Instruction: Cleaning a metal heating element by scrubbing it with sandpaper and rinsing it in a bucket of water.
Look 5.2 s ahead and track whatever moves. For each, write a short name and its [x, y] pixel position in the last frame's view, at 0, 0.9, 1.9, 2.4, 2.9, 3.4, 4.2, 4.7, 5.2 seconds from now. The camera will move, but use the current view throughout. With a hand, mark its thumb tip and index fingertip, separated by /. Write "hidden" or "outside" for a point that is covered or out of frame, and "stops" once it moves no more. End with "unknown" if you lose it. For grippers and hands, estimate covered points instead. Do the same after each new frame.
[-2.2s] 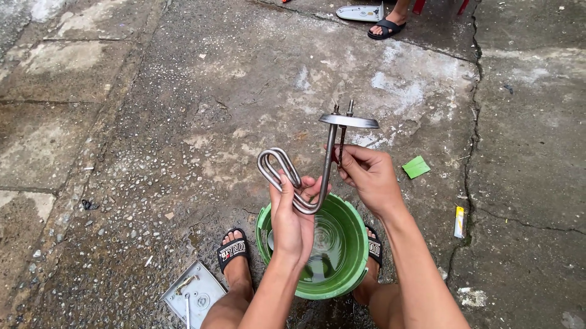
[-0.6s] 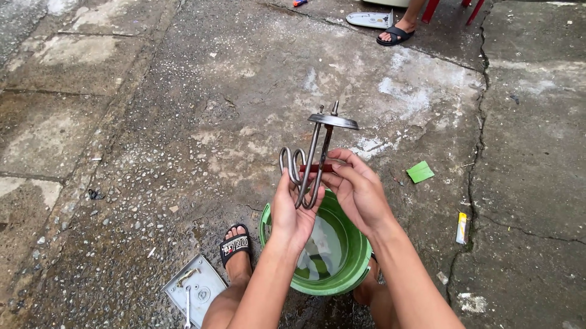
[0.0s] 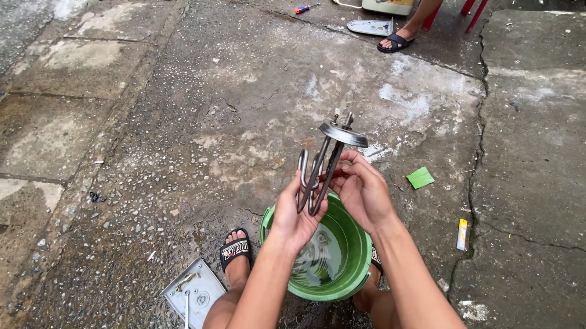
looped metal heating element: [322, 166] [308, 157] [300, 144] [295, 144] [287, 146] [281, 154] [283, 158] [285, 170] [294, 178]
folded reddish-brown sandpaper: [331, 175] [326, 162] [345, 175] [313, 179] [311, 171] [307, 175] [329, 163] [313, 189] [317, 177]
left hand: [295, 169]/[313, 179] [291, 173]/[308, 176] [288, 167]/[267, 163] [297, 169]/[270, 161] [299, 168]/[273, 160] [289, 171]/[264, 167] [266, 155]/[265, 160] [279, 154]/[268, 146] [298, 155]/[288, 151]
right hand: [346, 167]/[342, 154] [337, 157]/[329, 152] [339, 181]/[332, 156] [317, 183]/[306, 174] [318, 174]/[306, 166] [314, 180]/[302, 173] [335, 170]/[327, 157] [317, 193]/[308, 176] [324, 179]/[313, 162]

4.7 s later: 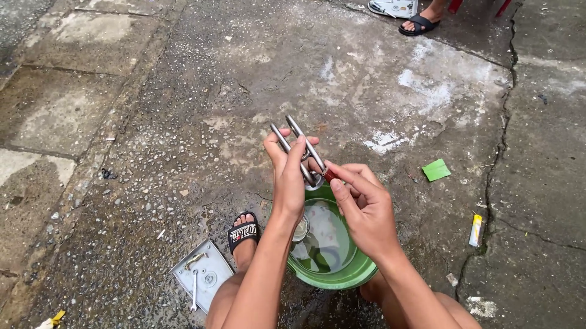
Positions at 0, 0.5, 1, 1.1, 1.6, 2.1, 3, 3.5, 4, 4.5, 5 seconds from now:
looped metal heating element: [301, 155] [310, 164] [312, 151] [310, 151] [309, 151] [306, 162] [309, 151] [309, 154] [312, 159] [320, 163] [331, 166]
folded reddish-brown sandpaper: [331, 176] [335, 164] [334, 161] [333, 162] [334, 160] [355, 170] [338, 172] hidden hidden hidden [351, 174]
left hand: [297, 138]/[285, 129] [317, 140]/[304, 136] [311, 138]/[296, 127] [308, 136]/[294, 126] [310, 146]/[292, 132] [297, 141]/[287, 128] [320, 140]/[307, 113] [330, 148]/[319, 124] [335, 151]/[325, 130] [342, 157]/[334, 133] [337, 156]/[337, 127]
right hand: [335, 181]/[326, 162] [342, 166]/[332, 149] [340, 166]/[332, 151] [335, 168]/[329, 152] [337, 164]/[328, 155] [363, 161]/[342, 151] [344, 171]/[326, 169] [341, 179]/[328, 166] [342, 171]/[336, 154] [348, 168]/[340, 150] [353, 175]/[338, 168]

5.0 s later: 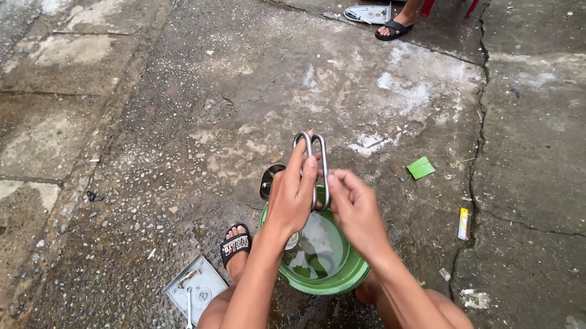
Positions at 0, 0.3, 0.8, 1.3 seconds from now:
left hand: [312, 161]/[311, 133] [305, 159]/[309, 134] [291, 153]/[309, 132] [306, 159]/[316, 140]
right hand: [331, 178]/[316, 172] [324, 186]/[321, 184] [320, 188]/[319, 198] [319, 188]/[316, 191]

